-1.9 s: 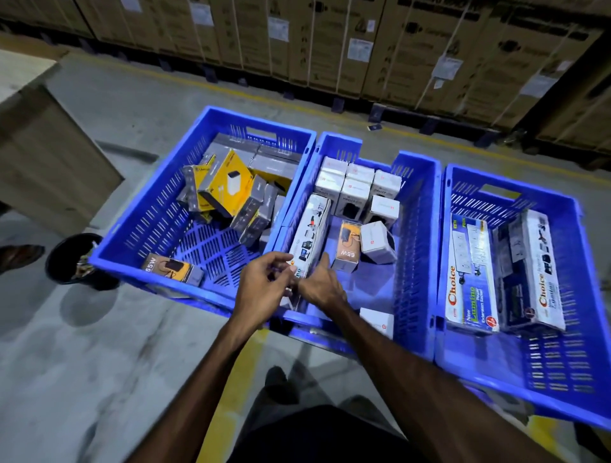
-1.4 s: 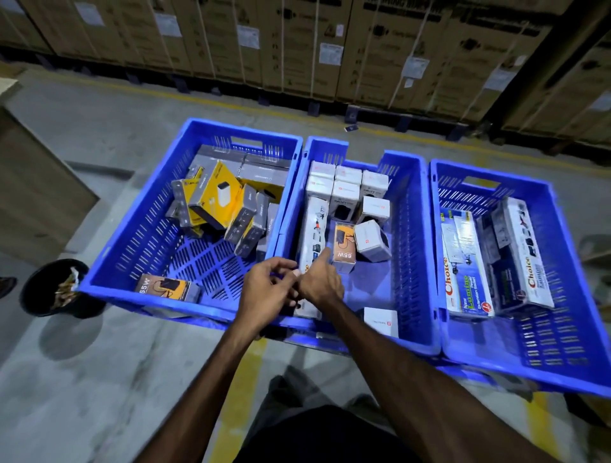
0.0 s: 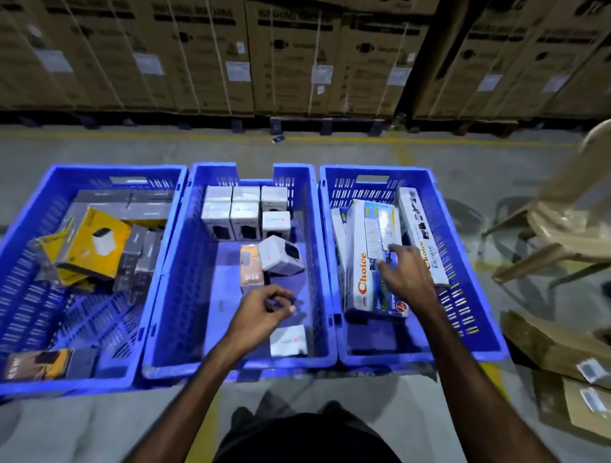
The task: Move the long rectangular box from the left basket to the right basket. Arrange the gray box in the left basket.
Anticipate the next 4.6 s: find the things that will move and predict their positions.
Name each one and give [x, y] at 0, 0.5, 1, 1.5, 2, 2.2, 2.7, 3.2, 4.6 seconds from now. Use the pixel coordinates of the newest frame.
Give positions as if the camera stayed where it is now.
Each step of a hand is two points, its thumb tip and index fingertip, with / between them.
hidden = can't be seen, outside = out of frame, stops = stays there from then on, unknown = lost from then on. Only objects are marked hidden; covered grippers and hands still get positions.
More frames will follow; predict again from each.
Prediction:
small white box: [288, 341] [297, 340] [257, 306] [220, 287] [205, 282] stops
orange and white 65W charger box: [50, 365] [50, 365] [50, 365] [50, 365] [50, 365] [50, 365] [50, 365] [50, 365] [85, 358]
left hand: [293, 307]/[293, 299] [291, 351]/[304, 309] [255, 319]/[263, 283] [214, 291]/[221, 255] [142, 300]/[141, 284] [96, 327]/[96, 313] [59, 322]/[56, 305] [49, 322]/[48, 315] outside
right hand: [377, 264]/[389, 250] [324, 286]/[324, 273] [323, 284]/[323, 273] [306, 280]/[307, 267] [222, 292]/[219, 280] [167, 291]/[168, 281] [84, 271]/[85, 251] [62, 264]/[67, 219] [27, 373]/[69, 354]

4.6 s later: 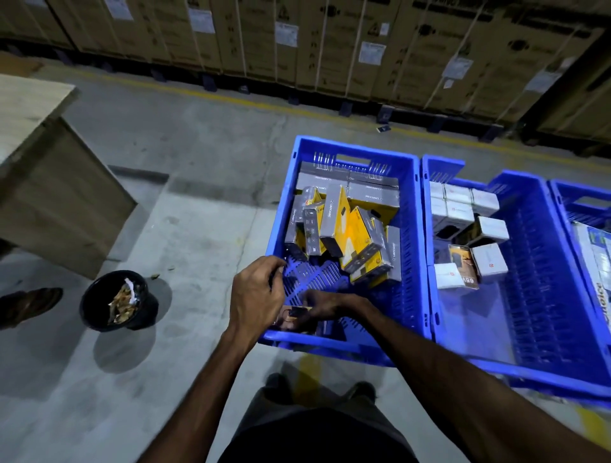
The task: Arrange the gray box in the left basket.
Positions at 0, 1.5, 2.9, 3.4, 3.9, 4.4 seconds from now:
orange and white 65W charger box: [301, 320] [501, 346] stops
gray and yellow box: [335, 220] [335, 220] [337, 243] [330, 259] [344, 266] [344, 266]
left hand: [275, 272]/[281, 268] [341, 259]/[343, 257] [300, 245]/[302, 245] [295, 241]/[301, 240] [287, 243]/[299, 242] [284, 247]/[297, 245]
right hand: [292, 327]/[307, 315] [423, 279]/[427, 259] [340, 258]/[346, 284] [338, 221]/[351, 214] [296, 209]/[308, 185] [282, 233]/[303, 224]

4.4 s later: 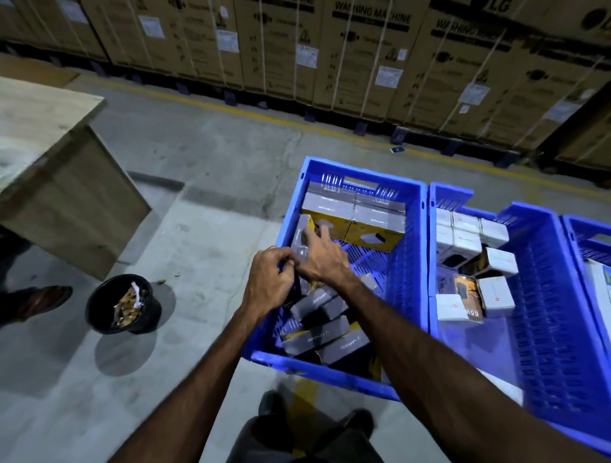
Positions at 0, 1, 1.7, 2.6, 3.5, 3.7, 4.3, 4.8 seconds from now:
gray and yellow box: [303, 239] [342, 260] [360, 244] [377, 230] [374, 225] [381, 234] stops
gray and yellow box: hidden hidden hidden [313, 241] [313, 241] [310, 238] [314, 235] [322, 206]
left hand: [284, 268]/[297, 266] [318, 265]/[302, 225] [333, 257]/[340, 230] [293, 244]/[297, 216] [290, 238]/[289, 213] stops
right hand: [283, 252]/[306, 244] [371, 273]/[376, 243] [369, 256]/[379, 228] [381, 237]/[394, 224] [360, 228]/[372, 228] [303, 228]/[321, 241] [316, 235]/[329, 241] [333, 214]/[337, 204]

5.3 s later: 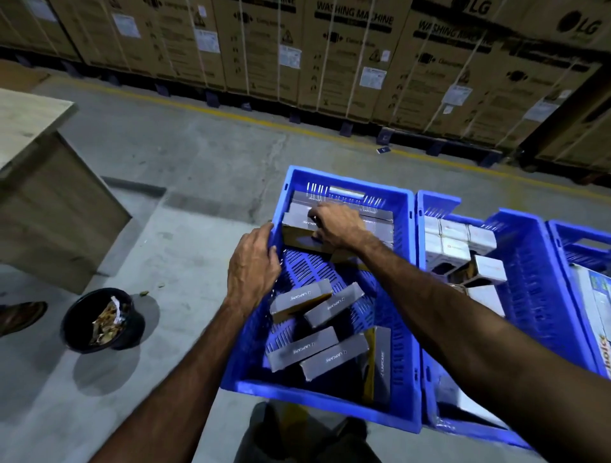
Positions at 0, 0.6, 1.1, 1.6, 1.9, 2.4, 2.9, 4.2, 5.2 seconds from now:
gray and yellow box: [301, 300] [301, 300] [294, 302] [294, 298] [306, 255] [301, 246] [315, 249] stops
gray and yellow box: [334, 305] [334, 305] [334, 305] [334, 305] [334, 305] [334, 305] [334, 305] [367, 270] [371, 257]
left hand: [270, 250]/[268, 227] [269, 249]/[268, 228] [270, 249]/[269, 227] [270, 251]/[270, 229] [270, 251]/[270, 229] [272, 251]/[271, 229] [272, 251]/[271, 229] [355, 277]/[352, 250] [358, 265]/[354, 247]
right hand: [312, 232]/[314, 218] [313, 240]/[330, 228] [297, 311]/[299, 277] [294, 302]/[302, 286] [305, 256]/[320, 242] [302, 247]/[312, 244] [303, 268]/[302, 255] [389, 274]/[387, 245] [404, 280]/[428, 270]

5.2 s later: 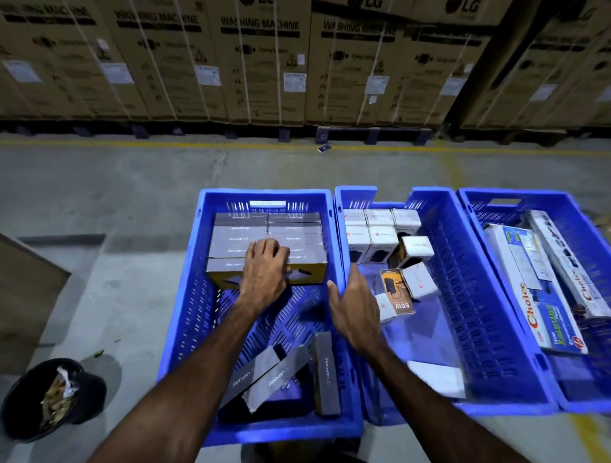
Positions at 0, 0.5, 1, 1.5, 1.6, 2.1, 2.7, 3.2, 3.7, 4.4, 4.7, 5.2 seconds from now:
gray and yellow box: [250, 375] [250, 375] [250, 375] [251, 361] [249, 356] [256, 333] [244, 318] [234, 287] [240, 285] [232, 298] stops
gray and yellow box: [277, 378] [277, 378] [277, 378] [277, 378] [277, 378] [277, 378] [277, 378] [277, 378] [277, 378] [290, 364] [279, 369] [267, 343]
left hand: [292, 275]/[284, 258] [277, 290]/[279, 261] [277, 339]/[267, 302] [255, 385]/[230, 376] [242, 385]/[226, 372] [240, 355]/[242, 329] [234, 345]/[233, 314] [211, 290]/[222, 277] [252, 301]/[223, 267] [301, 385]/[287, 334] [275, 379]/[264, 368] [254, 334]/[259, 320]
right hand: [331, 280]/[354, 265] [331, 281]/[355, 263] [331, 281]/[354, 265] [331, 282]/[355, 265] [331, 284]/[354, 266] [278, 307]/[281, 285] [272, 317]/[268, 285] [334, 280]/[340, 257] [336, 281]/[342, 264] [336, 281]/[341, 264] [336, 281]/[342, 264] [287, 325]/[291, 283]

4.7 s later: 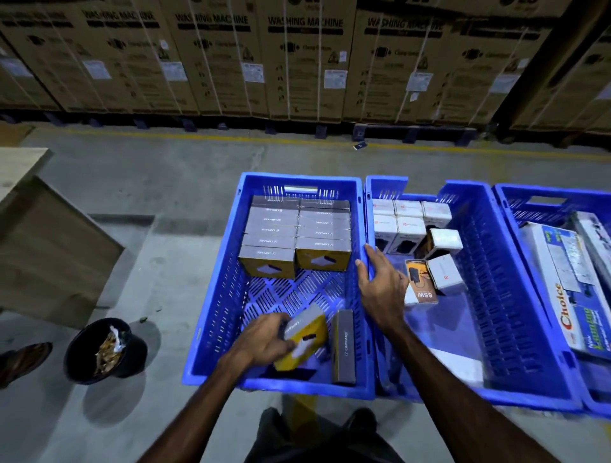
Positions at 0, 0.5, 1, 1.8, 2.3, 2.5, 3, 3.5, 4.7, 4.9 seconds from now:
gray and yellow box: [301, 337] [292, 308] [326, 260] [331, 256] [326, 261] stops
gray and yellow box: [344, 347] [344, 347] [344, 347] [344, 347] [344, 347] [344, 347] [345, 344] [318, 323] [295, 297] [289, 283]
left hand: [297, 344]/[288, 334] [281, 297]/[286, 287] [315, 267]/[317, 245] [324, 265]/[320, 244] [310, 279]/[315, 247] [326, 292]/[322, 263] [365, 336]/[344, 296] [312, 321]/[304, 295] [289, 288]/[288, 273] [278, 284]/[279, 265]
right hand: [360, 261]/[366, 247] [311, 291]/[317, 256] [355, 273]/[358, 243] [361, 273]/[375, 261] [363, 275]/[378, 262] [363, 274]/[378, 262] [362, 274]/[375, 266] [373, 279]/[375, 269] [304, 296]/[308, 276] [304, 292]/[310, 264]

